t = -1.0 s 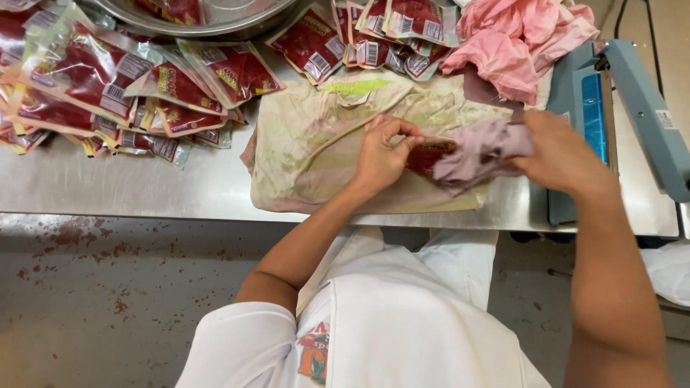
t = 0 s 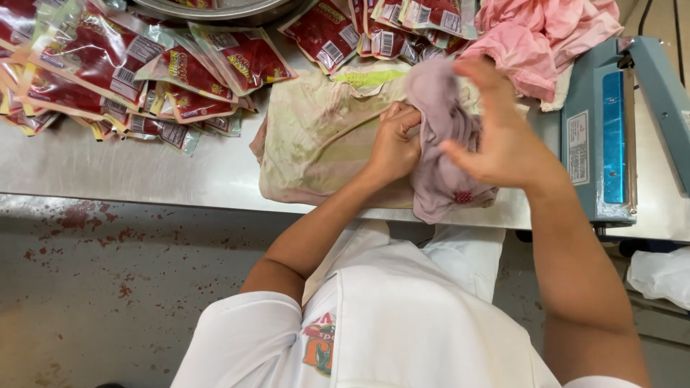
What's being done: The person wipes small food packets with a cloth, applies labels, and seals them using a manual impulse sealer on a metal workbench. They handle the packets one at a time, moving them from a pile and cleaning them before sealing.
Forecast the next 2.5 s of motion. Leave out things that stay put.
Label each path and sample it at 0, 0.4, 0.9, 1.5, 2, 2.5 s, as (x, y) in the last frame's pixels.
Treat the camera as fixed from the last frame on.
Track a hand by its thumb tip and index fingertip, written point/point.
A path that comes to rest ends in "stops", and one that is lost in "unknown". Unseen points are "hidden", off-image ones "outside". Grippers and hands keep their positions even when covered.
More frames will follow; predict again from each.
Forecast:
lilac wiping cloth: (440, 145) (442, 179) (474, 184) (499, 116) stops
red food packet: hidden hidden (455, 161) (450, 164) (540, 182) (597, 160)
left hand: (424, 131)/(427, 141) (431, 136)/(425, 146) (433, 142)/(437, 142) (433, 144)/(431, 144) (497, 187)/(507, 171) (583, 154)/(558, 145)
right hand: (442, 148)/(455, 66) (445, 160)/(442, 132) (511, 165)/(507, 159) (477, 155)/(482, 160) (592, 184)/(589, 192) (655, 166)/(664, 168)

